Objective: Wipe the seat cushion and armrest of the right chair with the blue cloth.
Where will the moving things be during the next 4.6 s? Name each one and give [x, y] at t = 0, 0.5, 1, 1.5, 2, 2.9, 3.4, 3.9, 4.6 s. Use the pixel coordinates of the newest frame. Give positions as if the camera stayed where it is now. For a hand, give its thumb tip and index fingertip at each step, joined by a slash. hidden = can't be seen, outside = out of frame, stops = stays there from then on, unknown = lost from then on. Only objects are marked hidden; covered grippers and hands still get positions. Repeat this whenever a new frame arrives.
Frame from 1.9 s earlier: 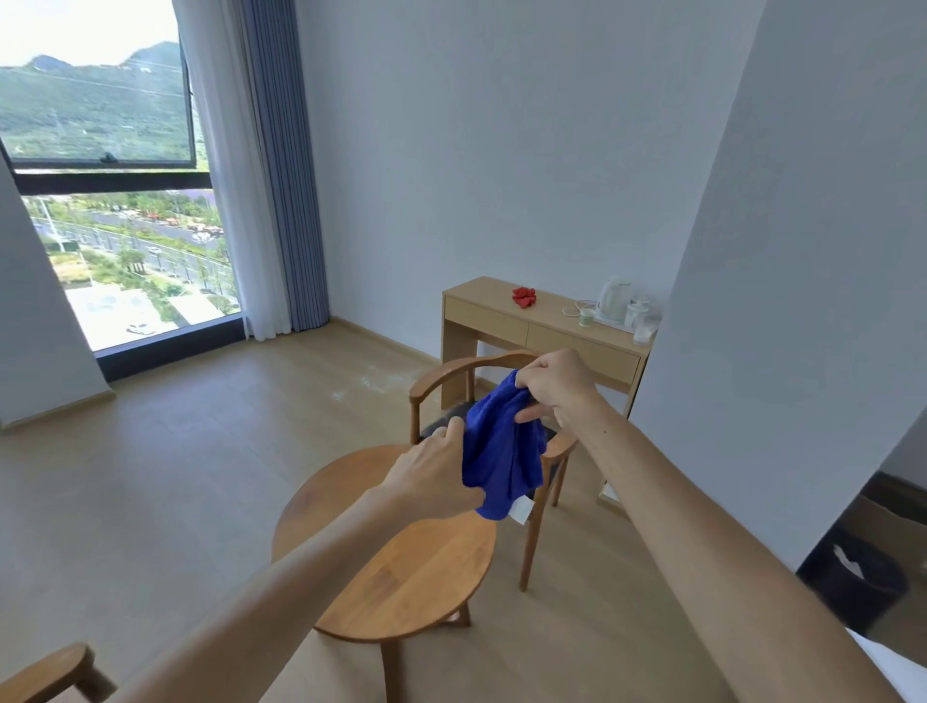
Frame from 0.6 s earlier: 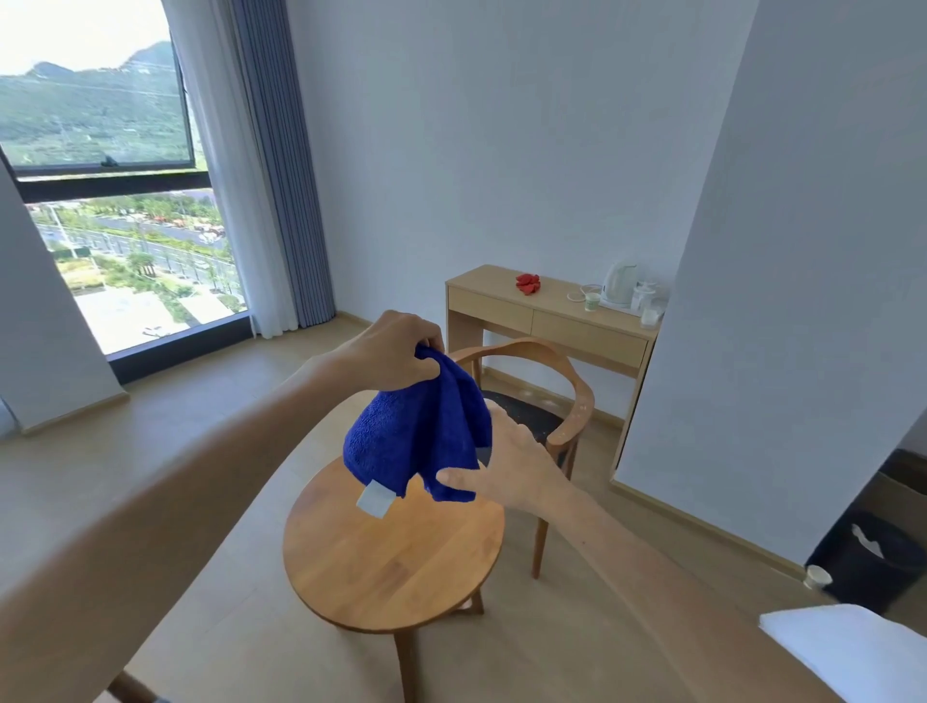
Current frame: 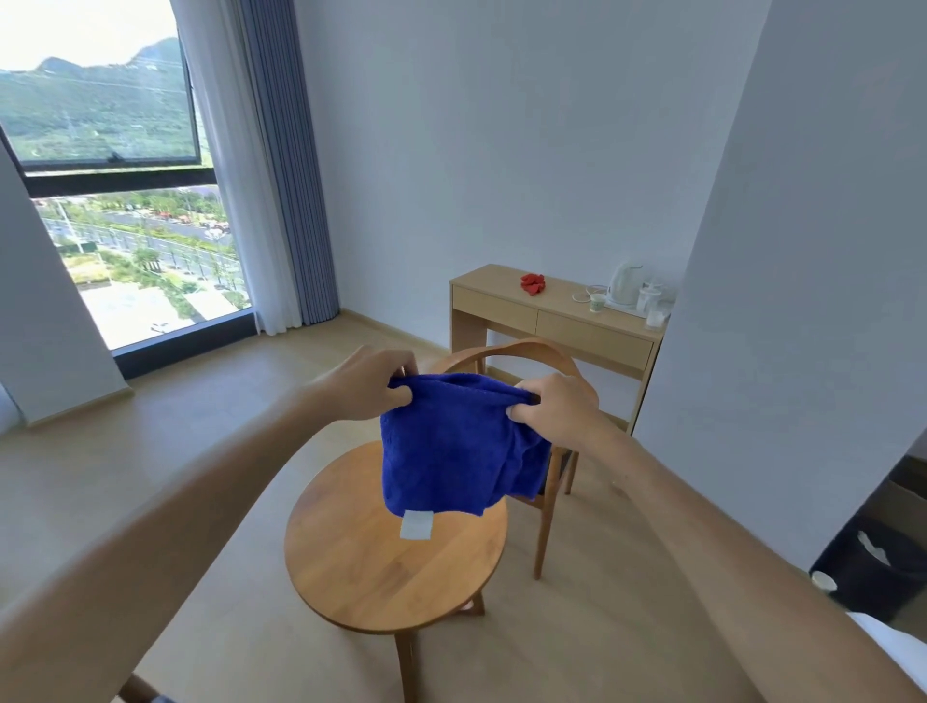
blue cloth with white tag: [461, 442] [471, 459] [499, 448] [578, 440] [583, 367] [559, 336] [519, 356] [490, 388] [454, 408]
left hand: [399, 391]/[409, 390] [450, 401]/[437, 409] [460, 398]/[455, 383] [575, 406]/[566, 376] [578, 345]/[572, 328] [550, 328]/[540, 326] [507, 366]/[492, 366] [459, 397]/[446, 398] [431, 378]/[418, 377]
right hand: [509, 403]/[509, 413] [448, 435]/[472, 425] [489, 426]/[504, 399] [587, 429]/[579, 393] [581, 369]/[587, 339] [560, 337]/[553, 328] [526, 357]/[515, 352] [498, 384]/[487, 383] [464, 410]/[447, 403]

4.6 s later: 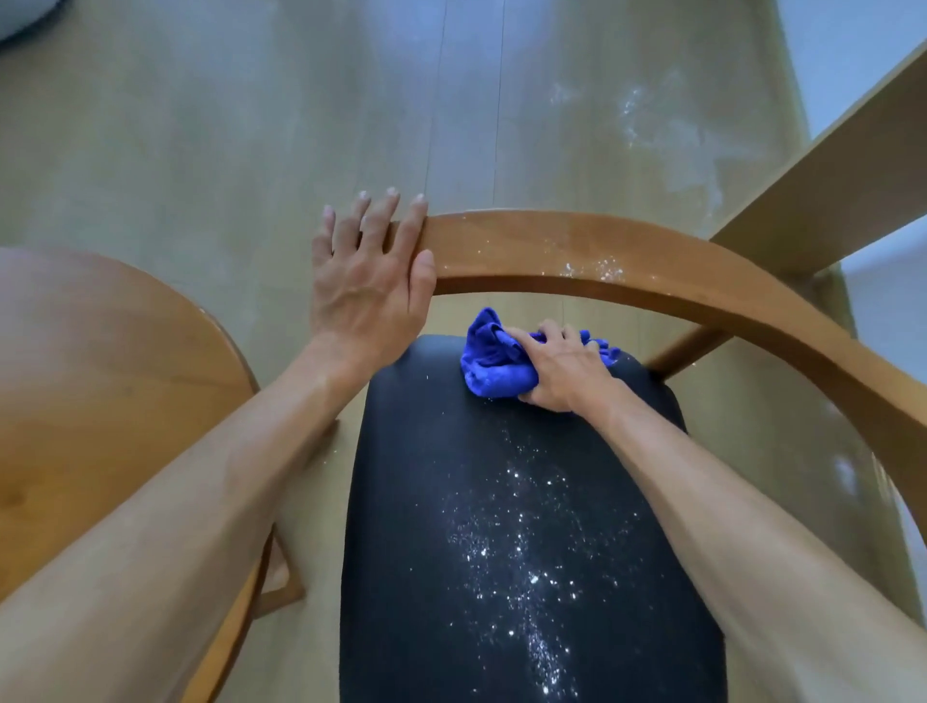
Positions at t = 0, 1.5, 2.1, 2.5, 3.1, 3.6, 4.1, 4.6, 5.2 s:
blue cloth with white tag: [507, 359] [441, 636] outside [612, 392] [582, 667] [503, 649] [457, 449] outside [673, 563]
left hand: [420, 252]/[410, 203] [437, 278]/[418, 223] [434, 277]/[420, 214] [432, 276]/[417, 214] [430, 274]/[417, 216] [432, 281]/[421, 218] [421, 307]/[422, 222] [418, 314]/[421, 222] [421, 320]/[426, 226]
right hand: [520, 388]/[508, 328] [476, 614]/[443, 605] [493, 685]/[507, 678] [658, 411]/[624, 362] [642, 651]/[593, 609] outside/[514, 668] [487, 468]/[473, 424] outside [707, 603]/[706, 563]

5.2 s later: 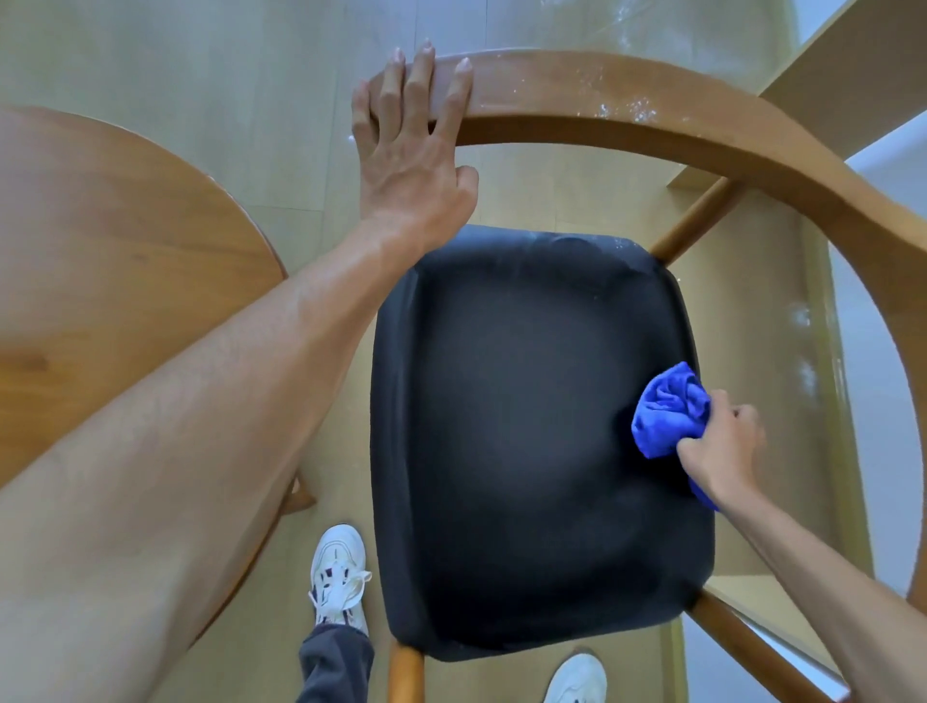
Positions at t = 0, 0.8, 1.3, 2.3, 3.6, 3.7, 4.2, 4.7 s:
blue cloth with white tag: [674, 420] [580, 443] [560, 472] [524, 469] [539, 437] [538, 435] [537, 434] [582, 368]
left hand: [451, 174]/[457, 67] [449, 278]/[453, 187] [531, 402]/[495, 433] [462, 441]/[445, 410] [473, 369]/[472, 343] [472, 384]/[463, 369] [489, 363]/[490, 341] [506, 308]/[522, 300]
right hand: [704, 447]/[703, 416] [578, 455]/[590, 431] [578, 456]/[572, 433] [574, 435]/[575, 410] [603, 386]/[604, 366] [616, 400]/[623, 383] [600, 381]/[589, 356] [676, 351]/[670, 336]

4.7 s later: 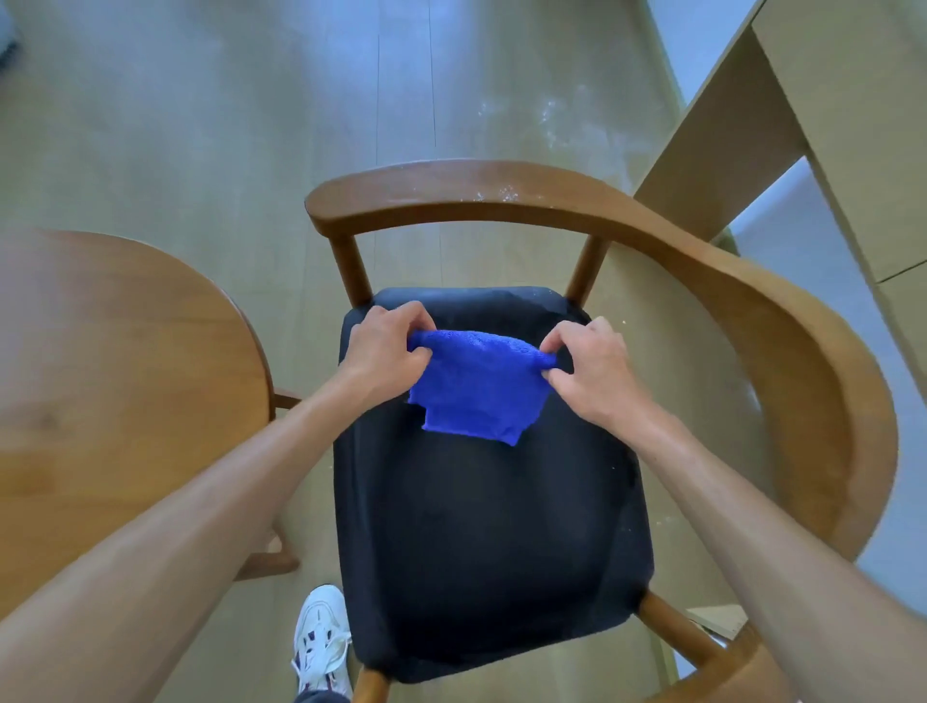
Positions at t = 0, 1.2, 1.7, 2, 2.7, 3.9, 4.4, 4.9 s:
blue cloth with white tag: [479, 383] [476, 423] [491, 412] [488, 416] [539, 315] [427, 312] [568, 355] [382, 336]
left hand: [421, 344]/[431, 336] [461, 438]/[474, 386] [477, 447]/[485, 405] [499, 465]/[479, 406] [560, 318]/[555, 287] [429, 314]/[424, 282] [568, 374]/[578, 343] [377, 354]/[380, 312]
right hand: [556, 364]/[548, 354] [521, 418]/[512, 396] [540, 467]/[548, 436] [535, 460]/[543, 424] [528, 455]/[537, 416] stops

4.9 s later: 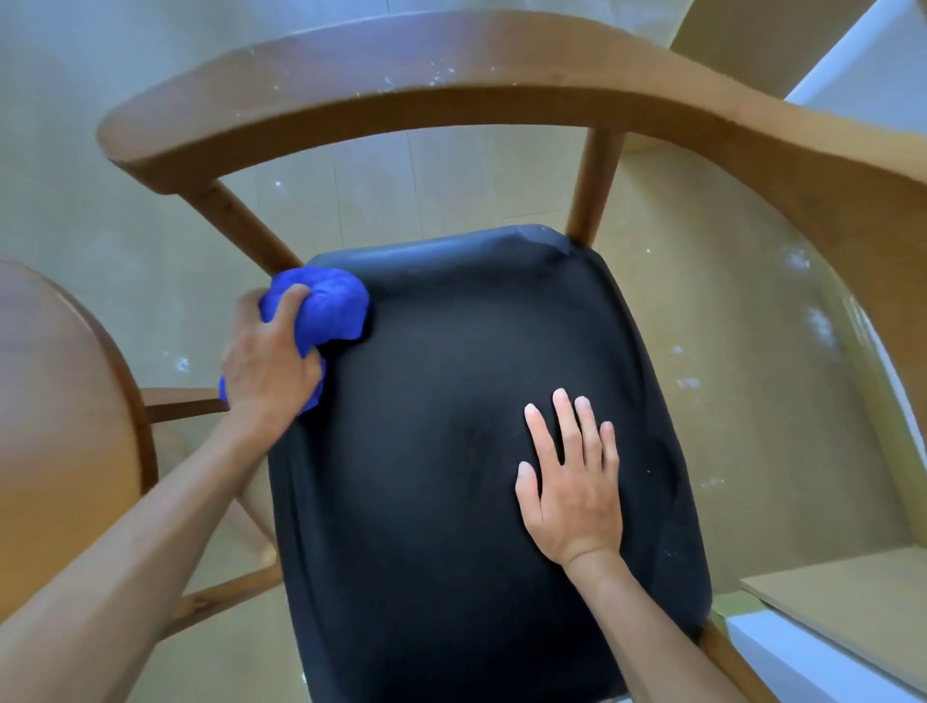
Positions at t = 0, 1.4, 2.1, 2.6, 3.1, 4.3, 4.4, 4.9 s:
blue cloth with white tag: [307, 325] [515, 504] [477, 584] [591, 562] [627, 613] [658, 447] [594, 402] [412, 650]
left hand: [307, 349]/[302, 291] [387, 462]/[374, 405] [389, 463]/[376, 406] [389, 461]/[373, 399] [383, 496]/[372, 421] [383, 513]/[372, 434] stops
right hand: [530, 459]/[538, 405] [561, 536]/[509, 509] [458, 596]/[483, 521] [601, 585]/[595, 515] [607, 610]/[694, 605] [654, 439]/[616, 390] [579, 395]/[589, 349] outside/[395, 629]

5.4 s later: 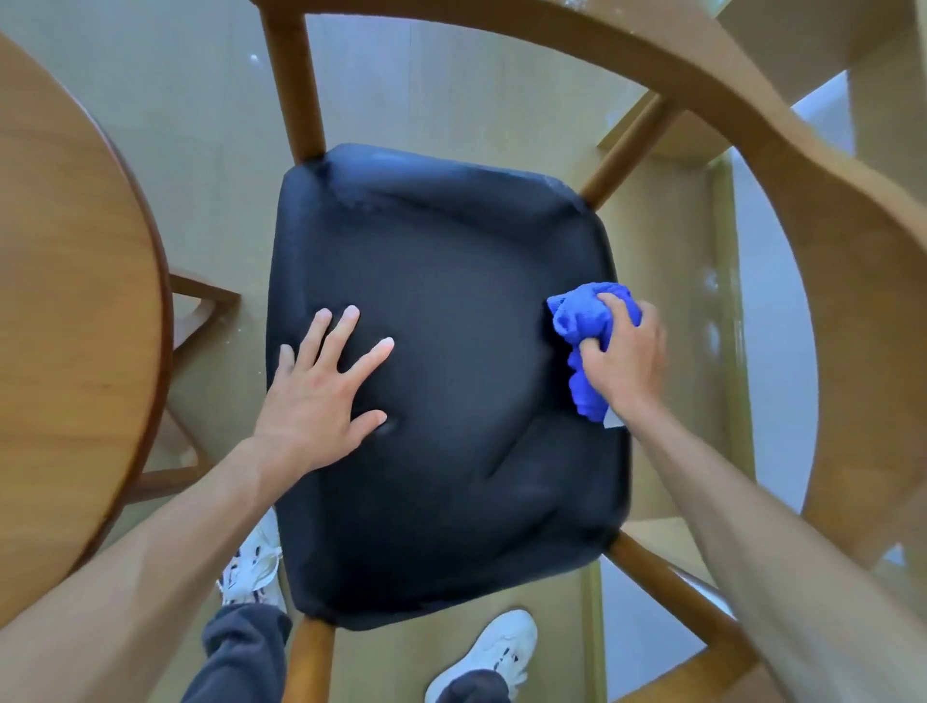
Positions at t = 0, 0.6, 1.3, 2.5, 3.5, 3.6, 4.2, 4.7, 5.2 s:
blue cloth with white tag: [591, 339] [530, 374] [383, 173] [361, 320] [324, 582] [343, 588] [443, 564] [525, 551] [635, 426]
left hand: [385, 407]/[384, 333] [387, 406]/[385, 331] [372, 439]/[376, 361] [335, 225]/[344, 216] [326, 261]/[361, 212] [328, 268]/[362, 217] [332, 279]/[359, 222] [387, 410]/[356, 306] [355, 410]/[350, 328]
right hand: [598, 336]/[609, 294] [546, 400]/[529, 358] [375, 163]/[382, 135] [395, 341]/[367, 300] [306, 569]/[302, 594] [360, 601]/[332, 620] [472, 584]/[436, 589] [560, 562]/[520, 591] [637, 433]/[606, 391]

